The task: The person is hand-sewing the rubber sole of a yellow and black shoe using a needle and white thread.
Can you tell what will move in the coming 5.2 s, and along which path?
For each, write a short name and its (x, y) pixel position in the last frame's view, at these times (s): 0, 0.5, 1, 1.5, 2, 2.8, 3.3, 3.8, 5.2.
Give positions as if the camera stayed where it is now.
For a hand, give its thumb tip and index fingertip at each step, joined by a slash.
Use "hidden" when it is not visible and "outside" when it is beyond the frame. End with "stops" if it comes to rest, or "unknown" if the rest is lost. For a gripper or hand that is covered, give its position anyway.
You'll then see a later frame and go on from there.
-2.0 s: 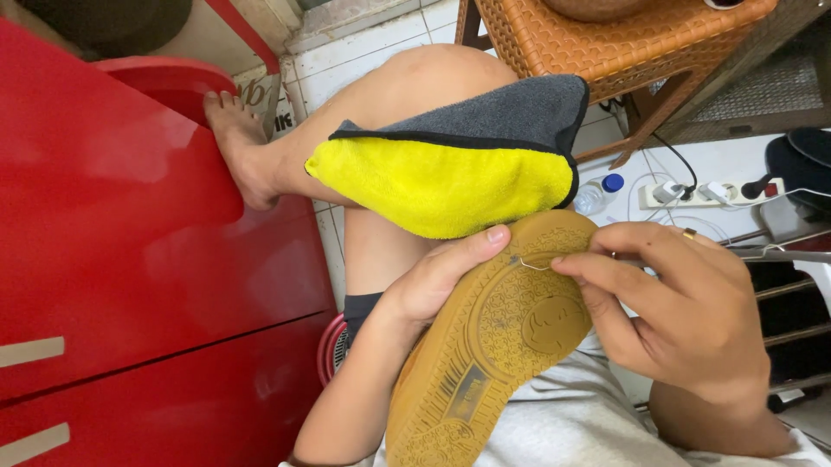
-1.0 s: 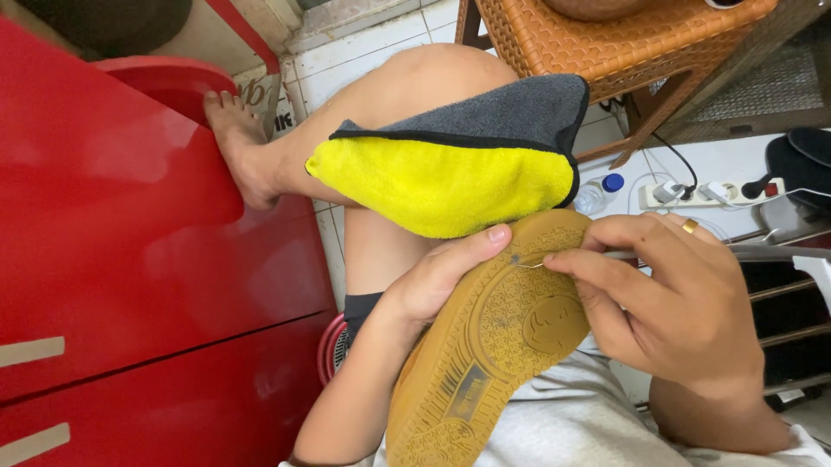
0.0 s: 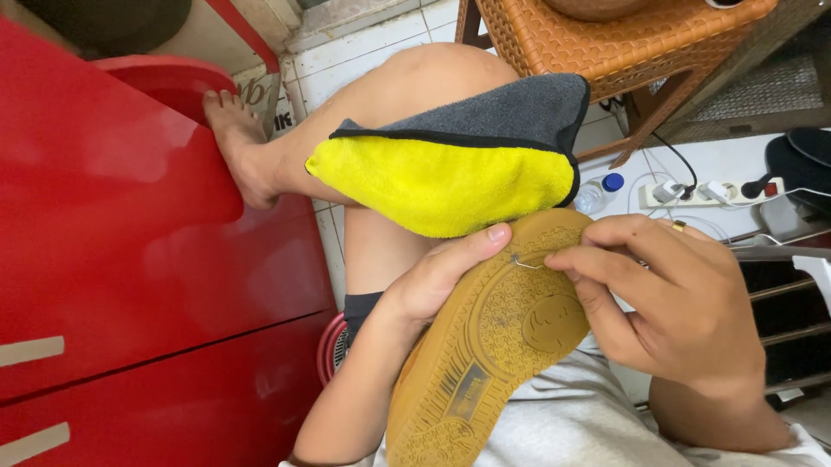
shoe with tan rubber sole: (492, 337) (492, 338) (486, 333) (439, 325) (446, 289) stops
thin curved metal needle tool: (536, 267) (548, 260) (583, 243) (527, 306) (499, 260) (492, 254) (491, 258) (487, 262) (491, 252)
left hand: (504, 232)/(545, 233) (504, 232)/(544, 235) (492, 233)/(536, 219) (385, 295)/(453, 192) (394, 257)/(428, 167) stops
right hand: (582, 260)/(562, 259) (589, 249)/(566, 253) (606, 244)/(605, 241) (558, 309)/(551, 299) (533, 276)/(522, 259) (527, 269)/(513, 253) (530, 271)/(515, 256) (527, 272)/(511, 259) (525, 262)/(510, 250)

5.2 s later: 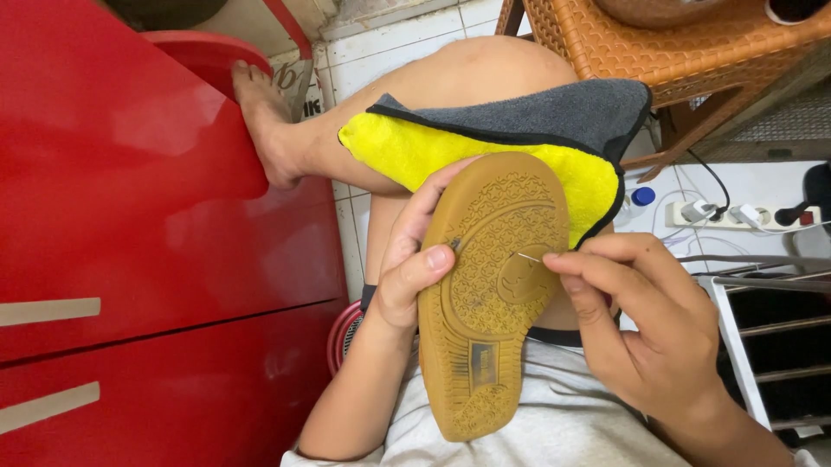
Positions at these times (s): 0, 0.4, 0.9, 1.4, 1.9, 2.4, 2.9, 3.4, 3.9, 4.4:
right hand: (569, 272)/(554, 258) (571, 271)/(557, 256) (569, 279)/(555, 265) (579, 277)/(561, 261) (587, 269)/(564, 255) (579, 267)/(560, 257) (572, 275)/(557, 263) (586, 266)/(571, 257) (586, 264)/(570, 255) (577, 268)/(558, 258)

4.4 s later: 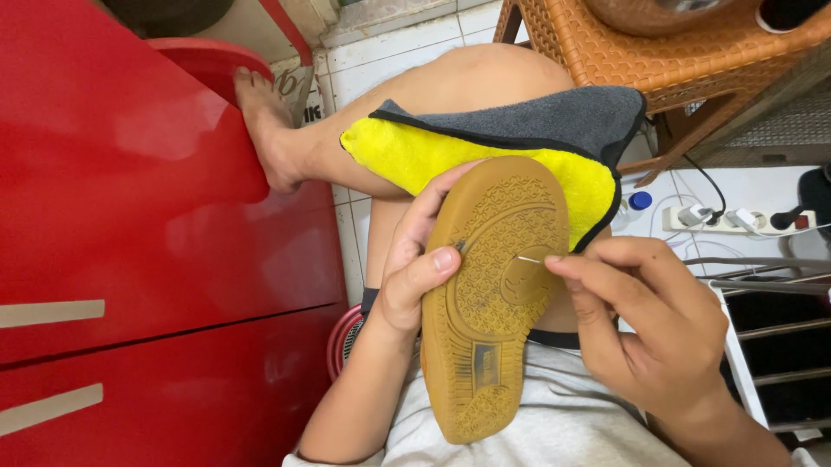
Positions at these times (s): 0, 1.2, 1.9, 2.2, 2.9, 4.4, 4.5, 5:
shoe with tan rubber sole: (492, 297) (494, 299) (509, 299) (522, 254) (502, 282) (512, 289) stops
thin curved metal needle tool: (534, 261) (544, 265) (569, 266) (574, 264) (579, 260) (560, 253) (559, 253) (554, 250)
left hand: (452, 254)/(482, 169) (453, 256)/(484, 171) (467, 266)/(454, 265) unknown
right hand: (574, 270)/(555, 261) (581, 275)/(566, 263) (527, 302)/(559, 257) (534, 296)/(562, 254) (533, 292)/(561, 256) (588, 266)/(585, 261) stops

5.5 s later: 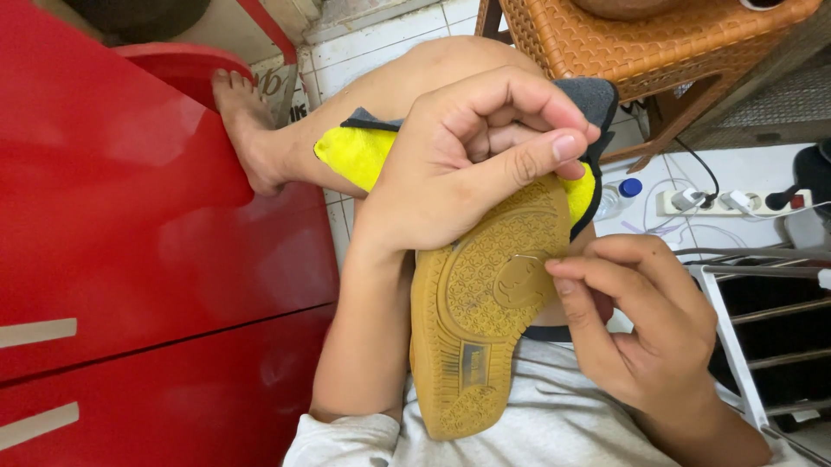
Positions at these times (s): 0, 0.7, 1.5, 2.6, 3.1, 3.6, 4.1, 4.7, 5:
thin curved metal needle tool: (531, 257) (532, 261) (525, 283) (497, 302) (494, 304) (498, 302) (496, 302) (494, 306) (489, 309)
right hand: (563, 275)/(557, 266) (563, 278)/(560, 270) (556, 292)/(553, 285) (540, 305)/(519, 303) (540, 305)/(518, 305) (543, 308)/(520, 304) (539, 304)/(518, 301) stops

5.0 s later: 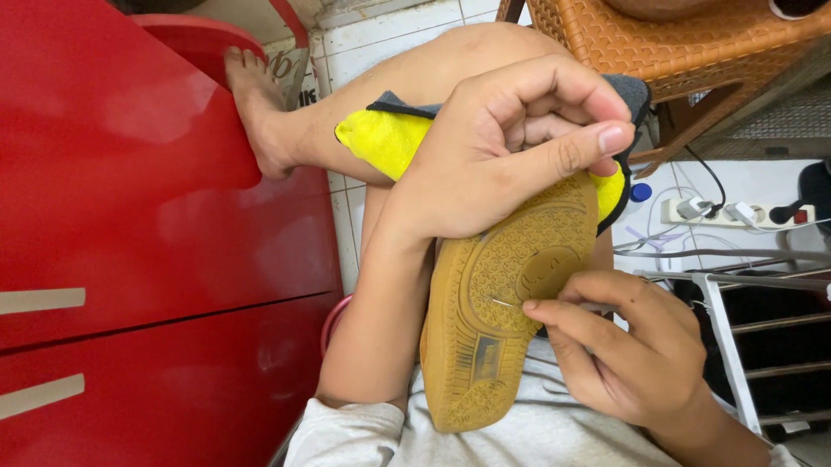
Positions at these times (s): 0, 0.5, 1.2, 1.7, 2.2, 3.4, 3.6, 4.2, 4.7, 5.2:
thin curved metal needle tool: (508, 304) (504, 305) (535, 303) (594, 295) (596, 262) (513, 239) stops
left hand: (615, 141)/(616, 127) (613, 141)/(614, 127) (607, 169)/(611, 161) (583, 295)/(580, 288) (398, 186)/(411, 178) (481, 209)/(496, 201) stops
right hand: (556, 299)/(534, 302) (566, 291)/(528, 304) (578, 300)/(569, 295) (618, 304)/(620, 296) (619, 271)/(623, 261) (565, 253)/(546, 246) (563, 251)/(547, 244) (567, 252)/(544, 248) (572, 239)/(537, 237) (577, 247)/(545, 238)

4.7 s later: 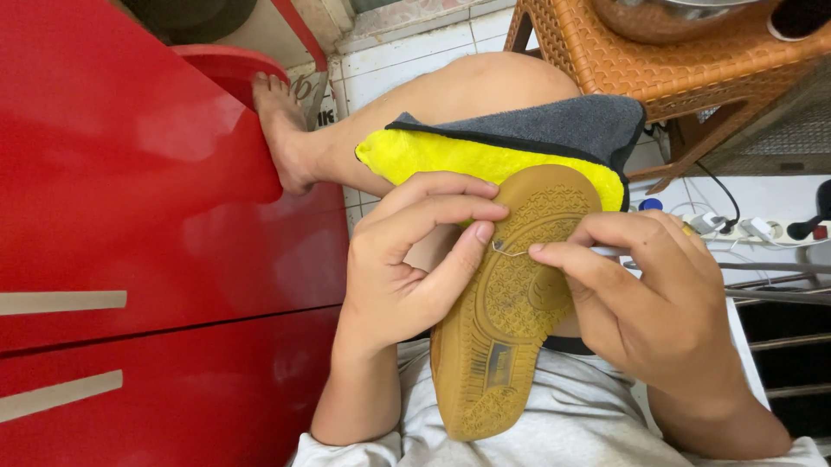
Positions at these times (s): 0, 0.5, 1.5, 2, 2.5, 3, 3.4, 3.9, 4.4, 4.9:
thin curved metal needle tool: (514, 253) (518, 249) (516, 245) (521, 250) (517, 246) (538, 247) (560, 269) (560, 270) (548, 270) (553, 271)
left hand: (485, 219)/(502, 212) (485, 219)/(502, 212) (486, 218)/(500, 210) (488, 219)/(501, 211) (487, 220)/(501, 211) (486, 221)/(504, 213) (488, 225)/(501, 216) (467, 221)/(495, 213) (467, 226)/(480, 216) (471, 231)/(479, 214)
right hand: (571, 248)/(538, 246) (577, 255)/(547, 247) (574, 240)/(546, 240) (578, 251)/(550, 244) (573, 243)/(545, 241) (590, 244)/(571, 242) (597, 267)/(593, 265) (590, 265)/(587, 267) (578, 267)/(573, 267) (574, 268)/(570, 266)

